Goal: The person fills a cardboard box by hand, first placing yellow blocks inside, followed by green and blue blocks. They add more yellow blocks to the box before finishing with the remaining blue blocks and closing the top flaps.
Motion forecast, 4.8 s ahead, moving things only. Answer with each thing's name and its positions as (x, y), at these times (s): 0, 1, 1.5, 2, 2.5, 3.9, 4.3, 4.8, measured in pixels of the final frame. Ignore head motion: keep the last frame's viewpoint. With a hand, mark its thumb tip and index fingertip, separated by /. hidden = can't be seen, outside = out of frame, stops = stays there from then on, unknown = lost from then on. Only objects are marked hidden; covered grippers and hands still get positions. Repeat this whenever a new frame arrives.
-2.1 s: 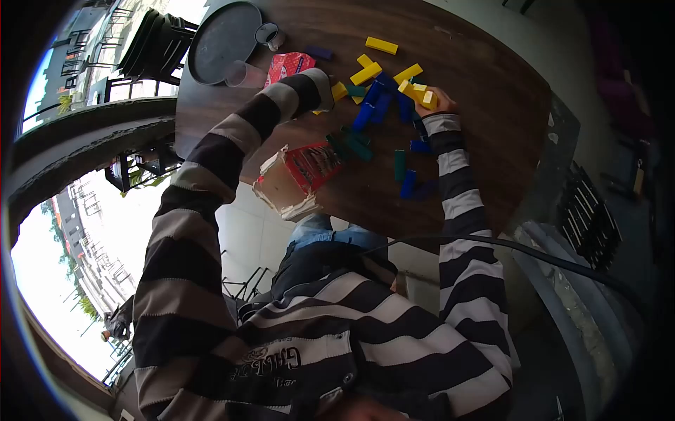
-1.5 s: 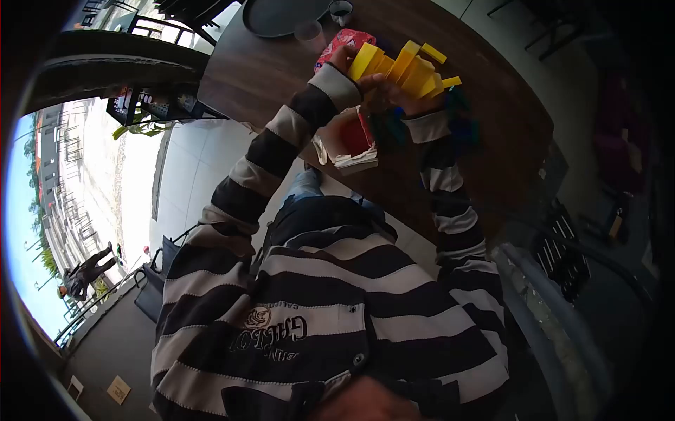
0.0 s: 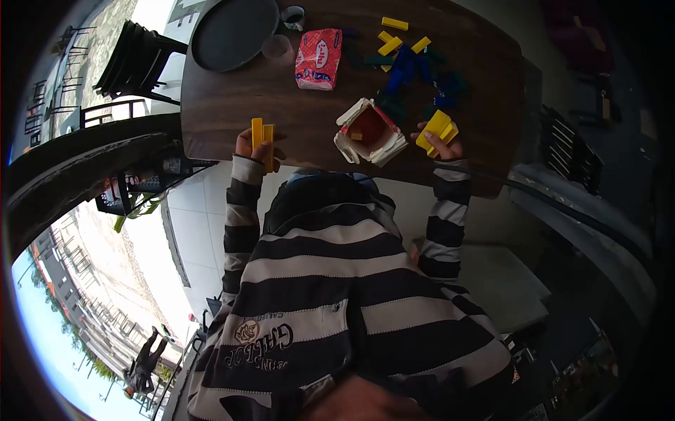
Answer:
bunch of yellow blocks: (262, 142) (357, 102) (355, 103) stops
left hand: (267, 140)/(261, 127) (359, 124)/(351, 95) (355, 122)/(348, 95) (353, 119)/(348, 95) (353, 120)/(349, 97) (355, 126)/(353, 101) (356, 125)/(352, 100) (357, 121)/(353, 98)
right hand: (429, 131)/(428, 123) (345, 133)/(351, 119) (348, 131)/(359, 124) (343, 126)/(350, 116) (348, 127)/(356, 120) (352, 127)/(362, 123) (350, 124)/(359, 123) (351, 138)/(361, 130)

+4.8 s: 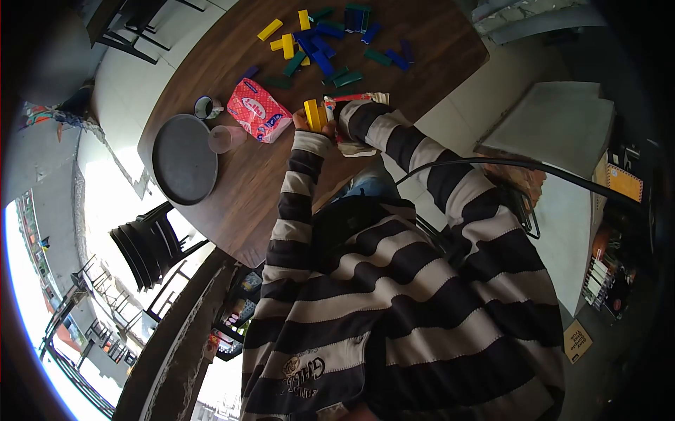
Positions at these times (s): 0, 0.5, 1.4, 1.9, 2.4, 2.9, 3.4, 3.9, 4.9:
left hand: (331, 121)/(308, 109) (333, 122)/(309, 110) (335, 121)/(311, 108) (340, 120)/(317, 107) stops

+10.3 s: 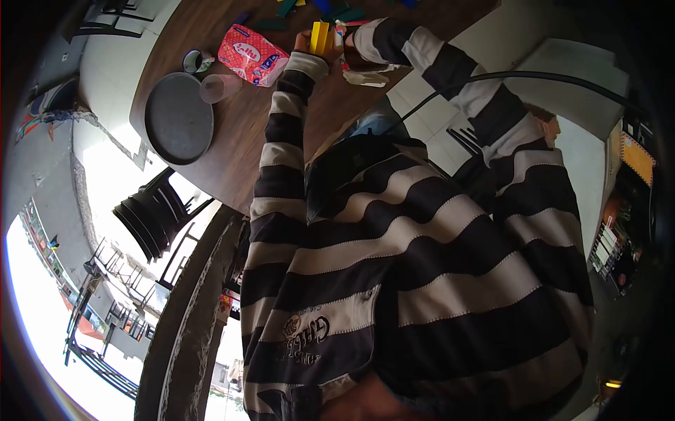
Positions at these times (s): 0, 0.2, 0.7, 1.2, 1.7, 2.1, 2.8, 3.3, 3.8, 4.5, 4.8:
bunch of yellow blocks: (322, 37) (310, 23) (370, 16) (383, 48) hidden hidden hidden hidden hidden hidden hidden
yellow block: hidden hidden (359, 15) (306, 77) (293, 121) (334, 61) (464, 49) (433, 93) (441, 83) (370, 55) hidden
left hand: (340, 45)/(315, 32) (316, 22)/(299, 17) (383, 32)/(358, 0) (281, 70)/(272, 61) (273, 117)/(266, 110) (309, 58)/(297, 38) unknown
right hand: (362, 51)/(350, 50) (395, 23)/(375, 25) (384, 14)/outside (385, 46)/(376, 33) (358, 51)/(357, 48) (364, 27)/(352, 28) (475, 52)/(470, 45) (442, 91)/(437, 92) (450, 84)/(445, 83) (380, 50)/(380, 40) (364, 62)/(363, 55)

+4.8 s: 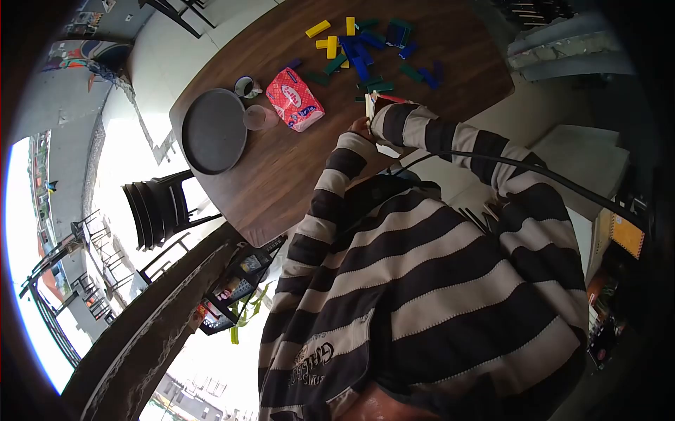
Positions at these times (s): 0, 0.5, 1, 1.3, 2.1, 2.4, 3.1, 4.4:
bunch of yellow blocks: (331, 45) (331, 45) (331, 45) (331, 45) (331, 45) (331, 45) (316, 43) (340, 39)
left hand: (377, 137)/(368, 119) (376, 139)/(372, 120) (375, 130)/(367, 118) (361, 133)/(357, 123) (361, 266)/(359, 263) (363, 264)/(362, 260) (365, 263)/(364, 261) (357, 262)/(354, 259)
right hand: (382, 131)/(384, 126) (387, 128)/(388, 126) (399, 128)/(387, 125) (384, 49)/(377, 43) (344, 56)/(334, 55) (354, 59)/(345, 58) (323, 46)/(314, 35) (347, 40)/(334, 31)

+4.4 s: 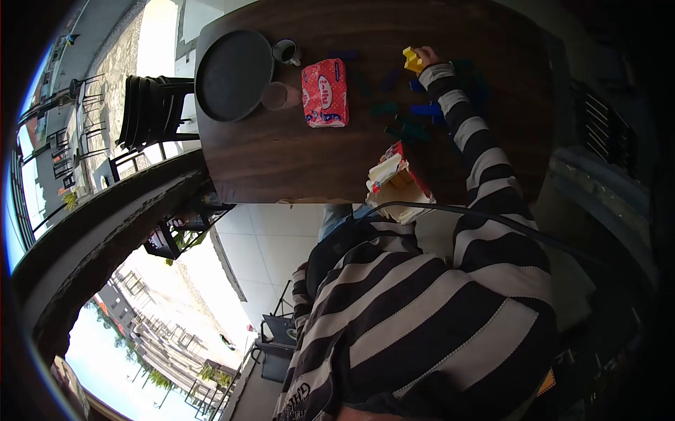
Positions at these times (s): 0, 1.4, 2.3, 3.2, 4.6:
bunch of yellow blocks: (412, 60) (431, 290) (362, 287) (282, 234) (282, 226)
pair of yellow blocks: hidden (446, 306) (404, 298) (403, 199) hidden
left hand: (304, 263)/(303, 258) (412, 330)/(430, 295) (359, 319)/(370, 299) (288, 256)/(287, 233) (289, 244)/(284, 224)
right hand: (418, 67)/(412, 50) (423, 310)/(434, 285) (403, 293)/(405, 274) (402, 204)/(417, 200) (394, 179)/(394, 170)

